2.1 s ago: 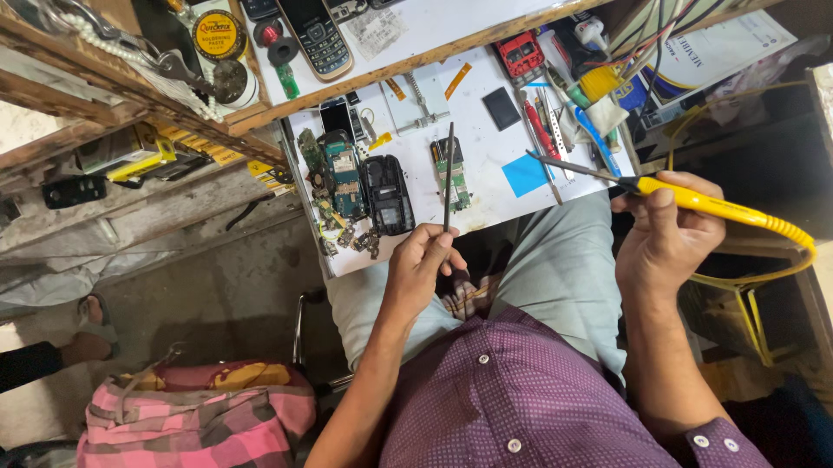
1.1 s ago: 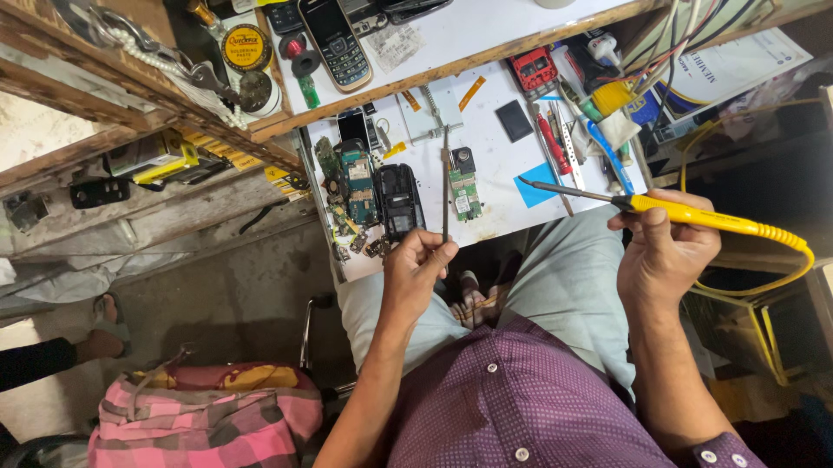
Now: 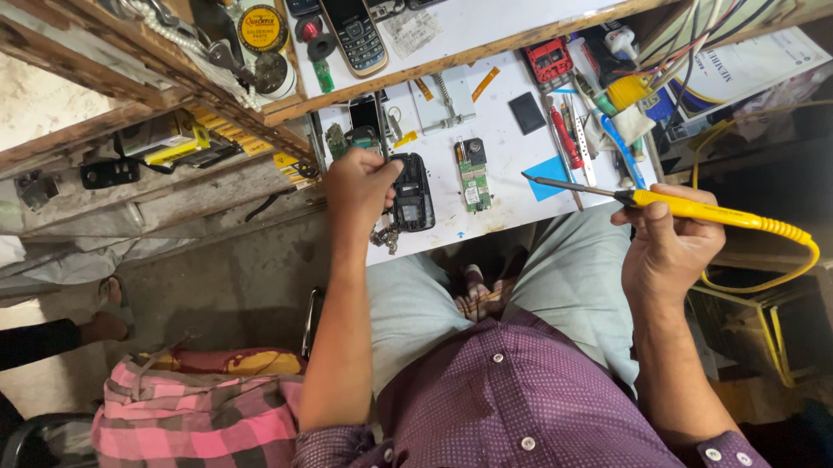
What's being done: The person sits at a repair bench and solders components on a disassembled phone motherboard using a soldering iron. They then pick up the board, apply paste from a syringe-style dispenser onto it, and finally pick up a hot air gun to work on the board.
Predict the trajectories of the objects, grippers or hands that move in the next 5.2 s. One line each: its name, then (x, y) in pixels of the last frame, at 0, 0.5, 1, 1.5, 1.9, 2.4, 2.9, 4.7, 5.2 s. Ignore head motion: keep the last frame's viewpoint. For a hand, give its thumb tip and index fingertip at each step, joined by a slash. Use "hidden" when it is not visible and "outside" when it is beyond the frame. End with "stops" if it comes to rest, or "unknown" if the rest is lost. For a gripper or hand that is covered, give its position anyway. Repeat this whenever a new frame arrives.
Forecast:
yellow soldering iron: (672, 204) (662, 203) (660, 200) (661, 196) (662, 196) (663, 195) (640, 197) hidden hidden
thin metal file: (381, 133) (391, 119) (397, 121) stops
small green circuit board piece: hidden hidden hidden hidden hidden (353, 208) (338, 205) (465, 212) (469, 210)
left hand: (399, 161)/(387, 165) (402, 136)/(386, 132) (334, 140)/(326, 149) (339, 207)/(334, 208) (360, 220)/(343, 207) (373, 222)/(341, 183) (359, 216)/(327, 184) (457, 221)/(455, 209) (454, 224)/(455, 214)
right hand: (662, 204)/(660, 197) (647, 202)/(649, 188) (649, 199)/(650, 190) (654, 193)/(651, 185) (654, 193)/(653, 187) (654, 193)/(654, 185) (613, 195)/(631, 179) unknown

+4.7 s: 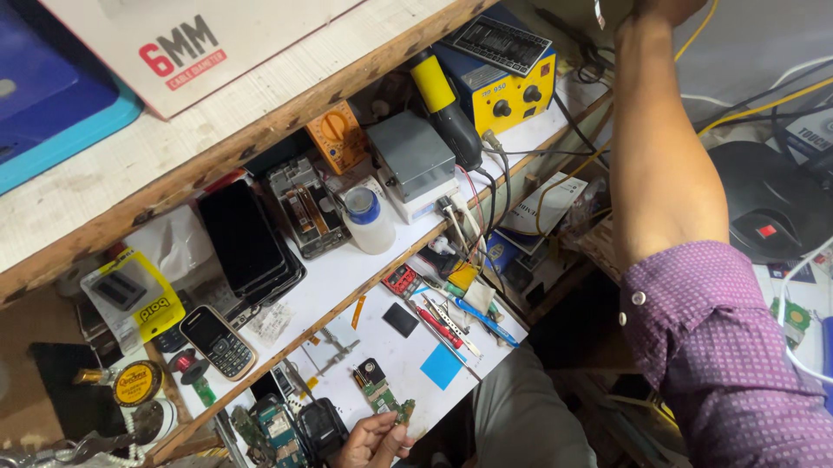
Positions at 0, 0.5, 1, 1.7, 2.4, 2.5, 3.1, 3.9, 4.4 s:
small green circuit board piece: (405, 412) (403, 415) (388, 390) (396, 405) (401, 397) (401, 397) (403, 399) (389, 417) (392, 411)
left hand: (400, 426)/(395, 412) (394, 438)/(392, 424) (379, 406)/(378, 395) (388, 410)/(384, 398) (393, 414)/(382, 393) (393, 413)/(383, 394) (397, 418)/(388, 401) (381, 429)/(376, 418) (386, 427)/(380, 412)

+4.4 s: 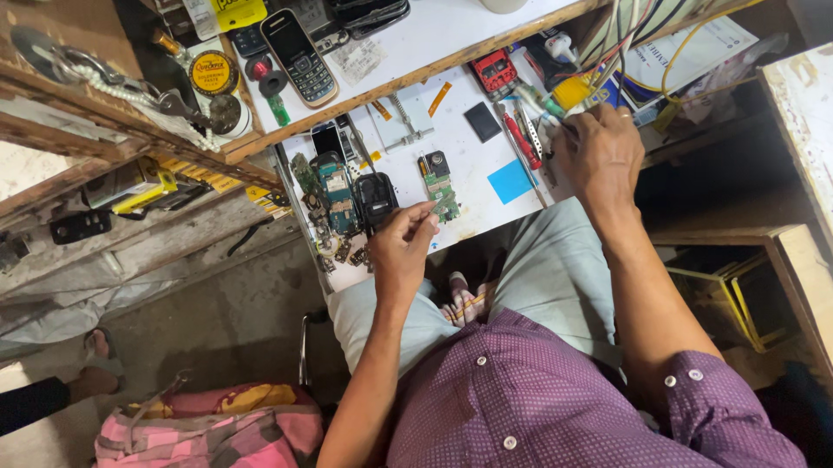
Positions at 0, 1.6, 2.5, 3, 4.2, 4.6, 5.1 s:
small green circuit board piece: (442, 207) (456, 189) (459, 193) (458, 191) (472, 199) (469, 200) (464, 198)
blue and white toothbrush: hidden hidden hidden hidden (515, 210) (508, 203) (525, 192)
left hand: (434, 219)/(430, 204) (449, 204)/(443, 201) (450, 208)/(446, 202) (446, 202)/(446, 193) (455, 214)/(457, 200) stops
right hand: (561, 132)/(572, 124) outside unknown

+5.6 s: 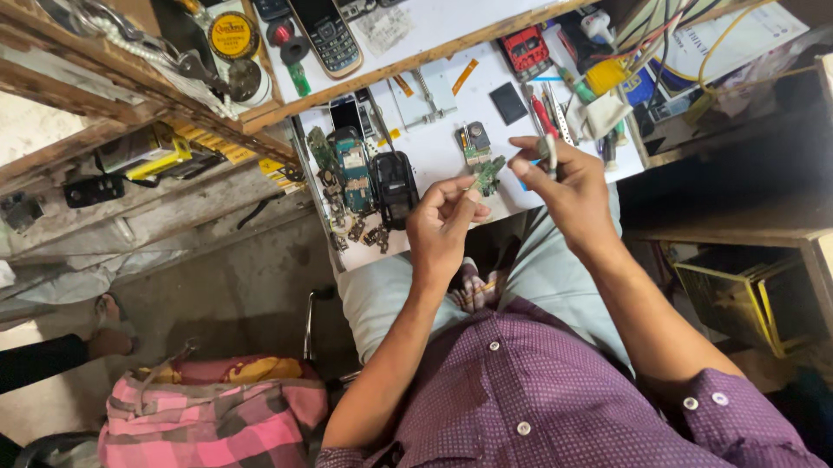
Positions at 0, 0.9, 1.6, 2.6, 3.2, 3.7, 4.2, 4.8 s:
small green circuit board piece: (485, 175) (494, 206) (485, 215) (483, 210) (478, 206) (471, 198) (479, 216) (478, 212)
blue and white toothbrush: (552, 175) (535, 188) (535, 216) (546, 209) (548, 193) (531, 202) (538, 181) (532, 181)
left hand: (473, 195)/(472, 182) (502, 235)/(487, 174) (491, 248)/(483, 182) (489, 241)/(481, 176) (489, 237)/(474, 171) (493, 227)/(452, 176) (459, 228)/(473, 170) (461, 225)/(479, 182)
right hand: (518, 167)/(516, 148) (495, 179)/(511, 158) (514, 215)/(501, 200) (512, 223)/(501, 209) (514, 201)/(506, 190) (492, 205)/(487, 197) (498, 202)/(498, 193) (486, 198)/(484, 182)

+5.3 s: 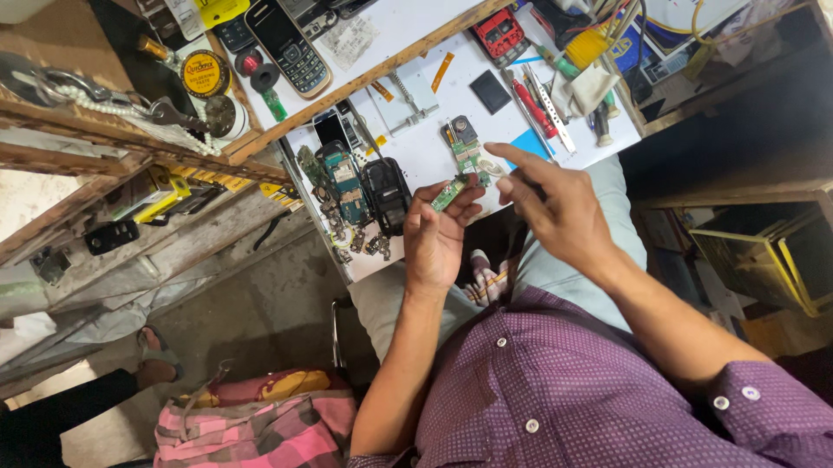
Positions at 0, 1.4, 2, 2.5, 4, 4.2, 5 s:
small green circuit board piece: (449, 194) (446, 192) (447, 194) (467, 183) (446, 196) (443, 194) (450, 190)
blue and white toothbrush: (523, 189) (497, 208) (491, 200) (497, 183) (490, 211) (488, 212) (490, 206)
left hand: (427, 212)/(446, 186) (431, 216)/(445, 186) (434, 215)/(446, 185) (479, 213)/(460, 183) (428, 221)/(450, 181) (428, 221)/(447, 179) (434, 218)/(451, 173)
right hand: (502, 183)/(489, 154) (478, 214)/(470, 206) (479, 205)/(469, 190) (483, 187)/(482, 165) (474, 209)/(469, 206) (473, 208)/(469, 207) (480, 202)/(475, 201)

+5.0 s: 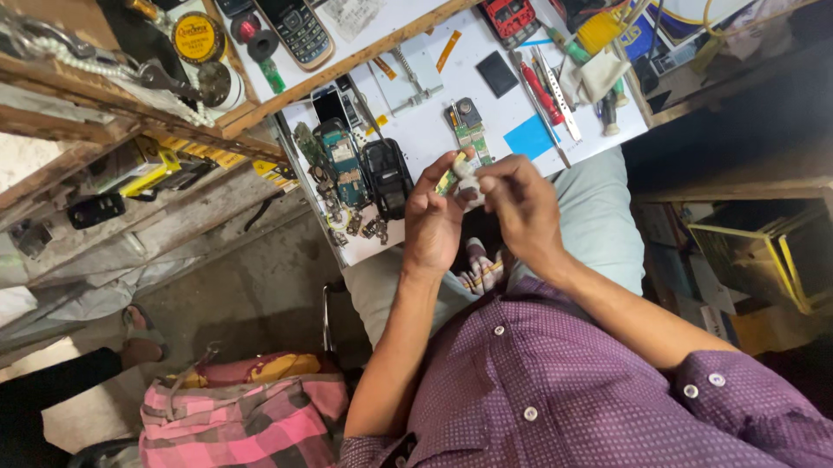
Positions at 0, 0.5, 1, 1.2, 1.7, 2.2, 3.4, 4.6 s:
small green circuit board piece: (452, 174) (453, 174) (439, 174) (444, 179) (461, 177) (458, 173) (455, 167) (470, 176)
blue and white toothbrush: (492, 192) (493, 194) (527, 179) (518, 176) (517, 187) (516, 181) (503, 197) (521, 164)
left hand: (434, 202)/(453, 158) (437, 199)/(457, 156) (406, 185)/(437, 164) (416, 185)/(449, 168) (434, 192)/(456, 173) (437, 194)/(454, 167) (438, 197)/(453, 162) (472, 194)/(453, 160)
right hand: (482, 188)/(477, 187) (478, 190)/(476, 191) (512, 185)/(511, 164) (511, 184)/(506, 166) (510, 191)/(498, 183) (503, 188)/(490, 177) (485, 197)/(484, 184) (487, 174)/(480, 164)

